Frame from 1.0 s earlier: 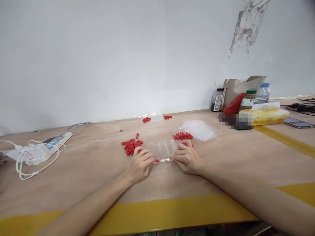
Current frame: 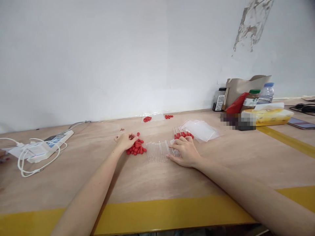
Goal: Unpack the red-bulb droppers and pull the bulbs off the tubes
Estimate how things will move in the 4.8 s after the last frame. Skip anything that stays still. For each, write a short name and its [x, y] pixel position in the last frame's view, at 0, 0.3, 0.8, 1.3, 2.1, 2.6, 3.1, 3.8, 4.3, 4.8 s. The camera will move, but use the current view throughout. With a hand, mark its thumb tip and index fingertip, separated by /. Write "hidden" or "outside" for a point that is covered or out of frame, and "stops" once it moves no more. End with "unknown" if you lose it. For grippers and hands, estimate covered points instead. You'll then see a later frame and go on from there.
red rubber bulb: hidden hidden hidden hidden [158, 156] [159, 161] [138, 137] [137, 138] hidden hidden
clear dropper tube: hidden hidden hidden [168, 124] [167, 156] [167, 160] [173, 139] [172, 150] hidden hidden
right hand: [168, 156]/[169, 148] [168, 156]/[169, 147] [191, 130]/[191, 138] [188, 133]/[187, 137] [169, 156]/[165, 154] [170, 159]/[170, 159] [177, 141]/[174, 141] [167, 154]/[169, 148] [171, 155]/[176, 147] [174, 165]/[181, 151]

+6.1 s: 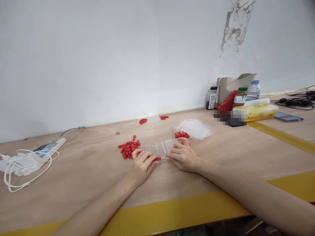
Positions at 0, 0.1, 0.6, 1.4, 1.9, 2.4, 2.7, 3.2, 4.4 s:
red rubber bulb: [157, 159] [158, 160] [159, 163] [157, 164] [134, 143] [130, 135] [131, 138] hidden hidden
clear dropper tube: [166, 158] [167, 160] [167, 161] [166, 161] [170, 139] [164, 147] [165, 152] hidden hidden
left hand: [157, 161]/[157, 158] [157, 162]/[157, 160] [155, 163]/[157, 165] [153, 166]/[156, 167] [134, 144]/[136, 142] [130, 136]/[128, 134] [136, 138]/[133, 138] [135, 138]/[132, 140] [138, 134]/[136, 138]
right hand: [168, 158]/[167, 157] [169, 158]/[169, 159] [170, 160]/[171, 160] [172, 158]/[168, 159] [173, 139]/[171, 139] [165, 147]/[166, 147] [161, 157]/[164, 149] [181, 136]/[181, 137] [186, 133]/[184, 132]

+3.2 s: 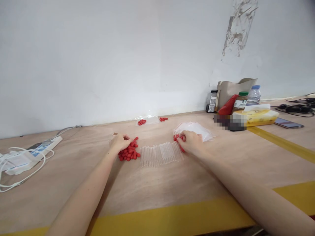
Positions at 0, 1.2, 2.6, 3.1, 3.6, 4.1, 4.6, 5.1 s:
clear dropper tube: hidden [178, 132] [146, 155] [144, 154] [146, 158] hidden hidden hidden
red rubber bulb: hidden hidden hidden hidden hidden hidden [179, 137] [169, 146]
clear dropper tube: hidden hidden hidden hidden hidden hidden [174, 132] [155, 143]
left hand: [133, 139]/[129, 141] [136, 135]/[133, 139] [142, 158]/[146, 157] [142, 153]/[147, 149] [150, 164]/[151, 158] [155, 168]/[157, 155] [150, 162]/[148, 144] [146, 154]/[147, 143]
right hand: [180, 139]/[180, 140] [185, 136]/[183, 135] [177, 146]/[175, 147] [185, 139]/[186, 137] [183, 145]/[184, 146] [182, 140]/[184, 142] [178, 137]/[179, 139] [173, 146]/[170, 144]

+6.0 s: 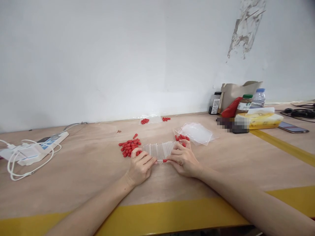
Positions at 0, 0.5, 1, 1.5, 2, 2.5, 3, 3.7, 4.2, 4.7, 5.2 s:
red rubber bulb: [166, 161] [188, 136] [188, 140] [184, 144] hidden hidden hidden hidden hidden hidden hidden
clear dropper tube: [158, 161] [142, 141] [146, 149] [147, 154] hidden hidden hidden hidden hidden hidden hidden
red rubber bulb: hidden hidden hidden hidden [184, 137] [179, 130] [167, 155] [185, 146] [188, 139] [184, 143] hidden
clear dropper tube: hidden hidden hidden hidden [178, 132] [171, 125] [159, 157] [145, 150] [143, 148] [146, 154] hidden
left hand: [155, 161]/[157, 162] [138, 147]/[143, 141] [146, 152]/[147, 153] [151, 157]/[151, 154] [145, 153]/[146, 151] [141, 148]/[142, 139] [157, 159]/[159, 156] [142, 153]/[145, 153] [141, 149]/[144, 149] [150, 159]/[149, 153] [147, 163]/[148, 148]
right hand: [168, 160]/[166, 162] [189, 137]/[186, 135] [186, 142]/[188, 143] [182, 143]/[183, 145] [183, 136]/[187, 138] [181, 132]/[182, 135] [170, 155]/[170, 154] [183, 146]/[180, 146] [188, 141]/[189, 139] [183, 143]/[184, 144] [182, 137]/[182, 139]

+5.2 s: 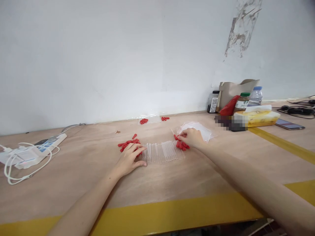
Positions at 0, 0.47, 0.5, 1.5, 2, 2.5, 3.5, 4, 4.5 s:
red rubber bulb: [177, 138] [175, 143] [174, 144] [167, 160] [184, 135] [185, 140] hidden hidden hidden
clear dropper tube: [173, 132] [170, 139] [169, 139] [159, 161] [140, 141] [144, 149] [144, 152] hidden hidden
red rubber bulb: hidden hidden hidden hidden hidden hidden hidden [173, 131] [169, 154]
clear dropper tube: hidden hidden hidden hidden hidden hidden hidden [168, 126] [159, 156]
left hand: [147, 163]/[147, 148] [144, 161]/[144, 145] [144, 160]/[145, 145] [156, 161]/[159, 161] [137, 147]/[142, 141] [143, 150]/[146, 149] [146, 153]/[147, 149] [145, 153]/[146, 144] [156, 158]/[160, 154]

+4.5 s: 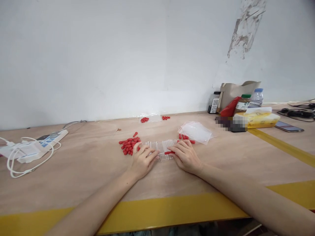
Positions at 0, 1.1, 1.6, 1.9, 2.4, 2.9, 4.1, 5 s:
red rubber bulb: [169, 153] [169, 159] [185, 137] [191, 137] [188, 140] hidden hidden hidden
clear dropper tube: [160, 154] [161, 159] [146, 146] [149, 138] [150, 147] [151, 151] hidden hidden
red-bulb dropper: hidden hidden hidden hidden hidden hidden [183, 131] [165, 155]
left hand: [157, 156]/[160, 153] [156, 159]/[158, 160] [142, 149]/[147, 146] [143, 144]/[148, 139] [150, 149]/[154, 150] [158, 156]/[157, 151] [155, 161]/[152, 146] [158, 157]/[160, 156]
right hand: [171, 153]/[168, 149] [171, 160]/[172, 161] [186, 138]/[185, 140] [192, 137]/[190, 136] [189, 141]/[188, 142] [194, 136]/[194, 135] [181, 130]/[183, 129] [170, 154]/[168, 152]

